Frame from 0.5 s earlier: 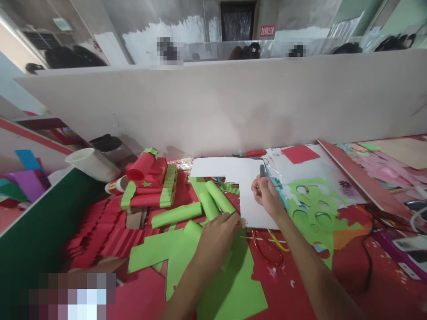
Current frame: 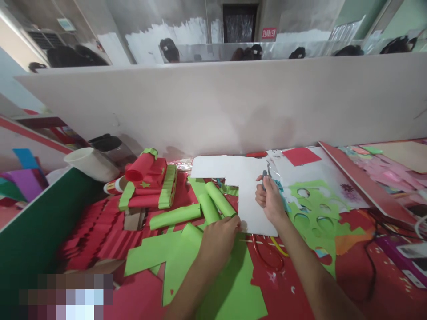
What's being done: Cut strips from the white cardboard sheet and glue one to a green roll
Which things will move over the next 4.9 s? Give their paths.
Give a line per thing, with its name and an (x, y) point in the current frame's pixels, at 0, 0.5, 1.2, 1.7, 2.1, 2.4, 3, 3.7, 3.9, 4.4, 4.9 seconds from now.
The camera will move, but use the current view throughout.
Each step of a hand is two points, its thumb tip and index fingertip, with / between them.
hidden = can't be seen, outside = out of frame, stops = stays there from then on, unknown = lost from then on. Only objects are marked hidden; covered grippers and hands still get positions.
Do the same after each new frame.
gray-blue marker pen: (265, 180) (263, 179) (265, 177) (255, 184) (242, 188) (245, 188) (266, 190) (270, 198) (269, 199) (267, 202) (267, 202)
left hand: (234, 228)/(237, 232) (219, 222)/(222, 225) (240, 230)/(243, 233) (243, 233)/(244, 233) (245, 232)/(247, 232) (249, 233)/(250, 230) (252, 231)/(249, 230) (245, 226)/(244, 226) stops
right hand: (265, 176)/(259, 182) (262, 176)/(258, 182) (264, 176)/(261, 180) (250, 184)/(251, 183) (237, 191)/(239, 189) (240, 189)/(243, 187) (258, 191)/(263, 190) (265, 194)/(260, 198) (264, 195)/(259, 198) (257, 203)/(257, 202) (258, 204)/(258, 205)

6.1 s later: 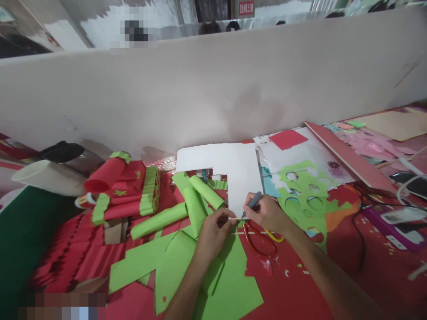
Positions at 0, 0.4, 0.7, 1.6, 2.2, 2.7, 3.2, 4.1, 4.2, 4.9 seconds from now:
white cardboard sheet: (235, 169) (235, 169) (235, 169) (235, 169) (235, 169) (235, 169) (234, 166) (202, 165) (202, 166) (195, 167)
gray-blue marker pen: (253, 204) (252, 204) (253, 203) (253, 203) (254, 199) (256, 197) (257, 198) (229, 202) (228, 206) (230, 217)
left hand: (236, 220)/(236, 220) (236, 220)/(235, 220) (236, 220)/(235, 220) (236, 221)/(235, 221) (227, 221)/(229, 222) (223, 200)/(224, 200) (235, 189)/(229, 194) (205, 191)/(200, 194) stops
right hand: (246, 209)/(250, 213) (245, 210)/(250, 214) (245, 209)/(250, 213) (245, 208)/(250, 211) (247, 202)/(251, 208) (247, 199)/(252, 204) (247, 200)/(253, 204) (218, 203)/(217, 201) (217, 207)/(216, 205) (220, 218)/(222, 219)

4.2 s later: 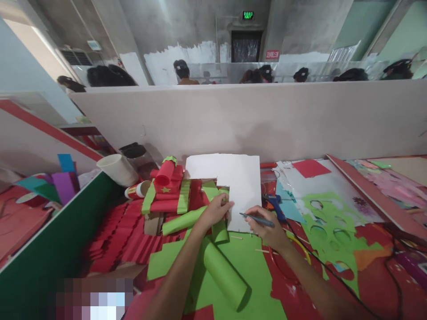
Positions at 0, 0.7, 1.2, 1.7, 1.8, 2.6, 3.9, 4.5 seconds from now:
gray-blue marker pen: (258, 220) (259, 231) (256, 233) (255, 234) (256, 233) (255, 233) (256, 229) (255, 228)
right hand: (248, 219)/(246, 217) (249, 230)/(251, 231) (248, 234)/(247, 234) (248, 234)/(247, 233) (248, 234)/(246, 234) (247, 234)/(247, 233) (249, 229)/(248, 227) (249, 229)/(248, 228)

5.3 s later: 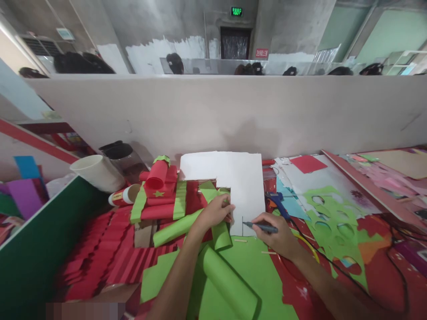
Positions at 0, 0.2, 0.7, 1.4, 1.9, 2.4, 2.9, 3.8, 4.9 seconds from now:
gray-blue marker pen: (262, 227) (261, 224) (261, 219) (261, 219) (262, 221) (261, 212) (261, 212) (262, 208) (262, 200)
right hand: (254, 227)/(253, 228) (255, 226)/(253, 225) (256, 220)/(252, 218) (256, 221)/(252, 219) (256, 220)/(253, 220) (258, 213)/(254, 209) (258, 214)/(254, 211) (259, 210)/(255, 207) (258, 201)/(256, 201)

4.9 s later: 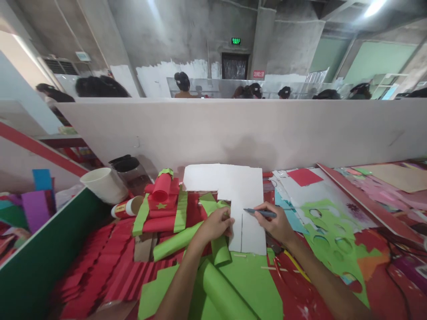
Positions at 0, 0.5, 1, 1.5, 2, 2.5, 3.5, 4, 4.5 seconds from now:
gray-blue marker pen: (261, 212) (260, 213) (260, 212) (260, 219) (260, 219) (261, 210) (261, 209) (261, 211) (270, 201)
right hand: (257, 213)/(255, 213) (257, 215)/(254, 213) (258, 214)/(255, 212) (256, 217)/(255, 218) (256, 219)/(255, 221) (258, 211)/(255, 209) (258, 210)/(255, 209) (258, 210)/(255, 209) (268, 204)/(262, 199)

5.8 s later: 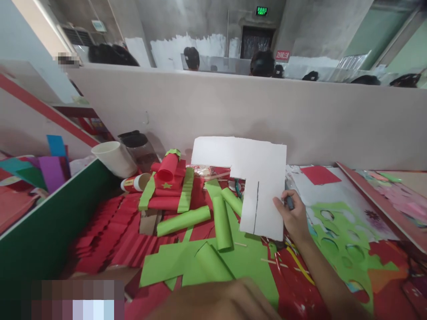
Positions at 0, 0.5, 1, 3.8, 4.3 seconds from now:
white cardboard sheet: (256, 172) (259, 171) (291, 161) (223, 184) (230, 189)
gray-blue marker pen: (290, 202) (293, 202) (312, 199) hidden hidden
right hand: (275, 199)/(282, 200) (279, 198)/(286, 199) (301, 193)/(306, 197) unknown

